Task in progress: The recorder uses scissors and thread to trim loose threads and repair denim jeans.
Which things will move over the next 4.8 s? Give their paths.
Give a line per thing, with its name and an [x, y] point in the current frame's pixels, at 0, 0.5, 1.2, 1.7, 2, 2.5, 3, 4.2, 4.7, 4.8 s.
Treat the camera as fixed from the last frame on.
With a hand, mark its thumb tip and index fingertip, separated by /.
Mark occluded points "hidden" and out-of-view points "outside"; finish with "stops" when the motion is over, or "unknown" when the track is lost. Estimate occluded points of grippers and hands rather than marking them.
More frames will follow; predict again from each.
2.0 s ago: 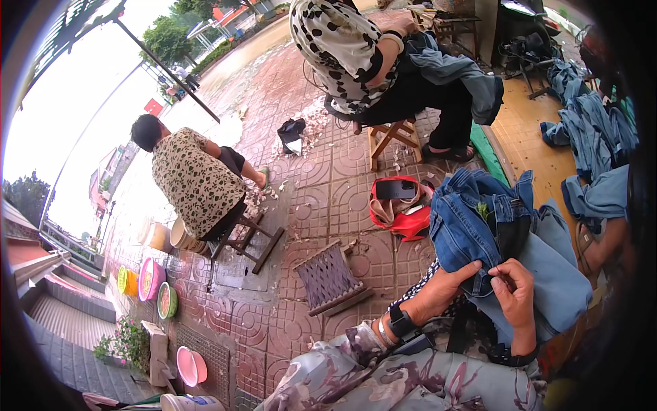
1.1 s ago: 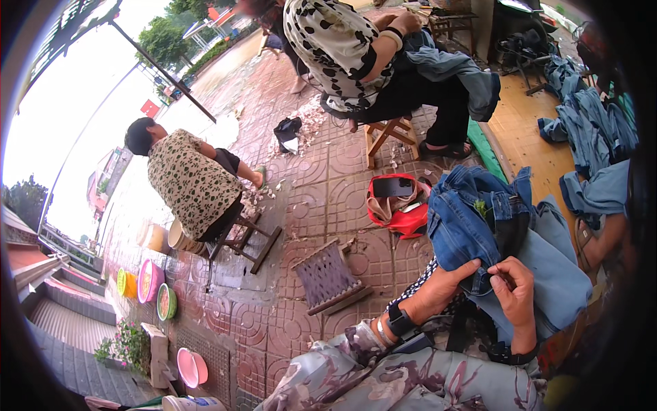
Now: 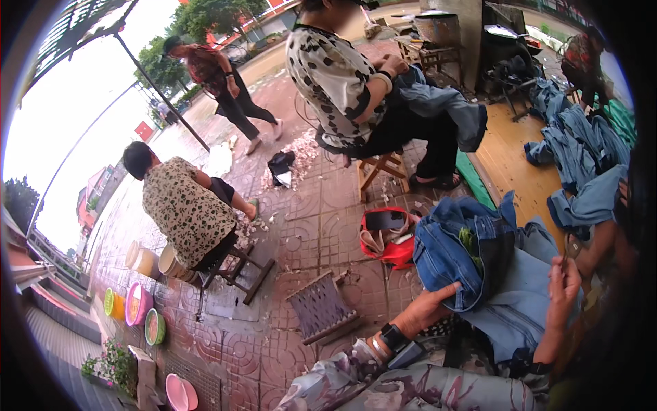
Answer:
blue denim jeans with black waistband: [493, 264] [489, 271] [487, 271] [478, 272] [480, 270] [480, 271] [473, 271] [482, 273] [477, 279] [477, 280]
small metal thread snips: [563, 263] [555, 270] [557, 275] [543, 264] [544, 262] [540, 269] [532, 266] [533, 274] stops
left hand: [456, 283]/[462, 274] [433, 279]/[446, 275] [413, 281]/[428, 278] [409, 282]/[423, 281] [410, 291]/[424, 283] [413, 284]/[426, 277] [415, 276]/[425, 279] [428, 281]/[437, 286] stops
right hand: [553, 266]/[551, 262] [548, 273]/[546, 270] [548, 277]/[545, 273] [536, 267]/[532, 264] [537, 265]/[533, 262] [532, 271]/[529, 268] [527, 267]/[523, 265] [525, 273]/[520, 271] stops

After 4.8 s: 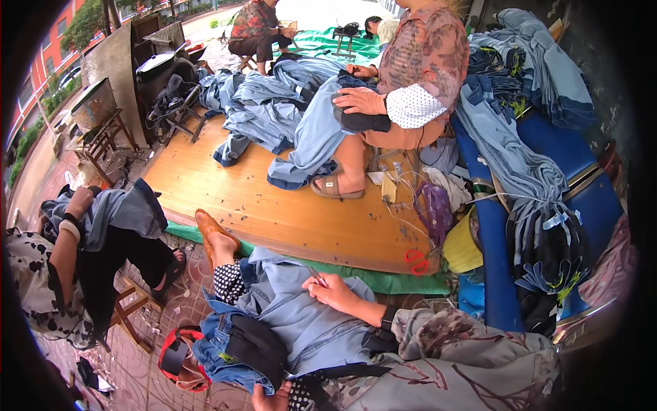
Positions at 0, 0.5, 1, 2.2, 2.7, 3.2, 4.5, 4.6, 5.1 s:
small metal thread snips: [318, 278] [316, 279] [323, 275] [324, 261] [324, 262] [325, 261] [315, 277] stops
left hand: [257, 382]/[265, 373] [258, 382]/[267, 373] [263, 378]/[270, 367] [264, 369]/[271, 358] [263, 370]/[271, 360] [264, 372]/[269, 360] [254, 383]/[263, 375] stops
right hand: [311, 287]/[306, 287] [311, 287]/[306, 288] [315, 283]/[311, 284] [317, 270]/[314, 271] [317, 272]/[314, 273] [317, 274]/[314, 274] [310, 286]/[305, 285] stops

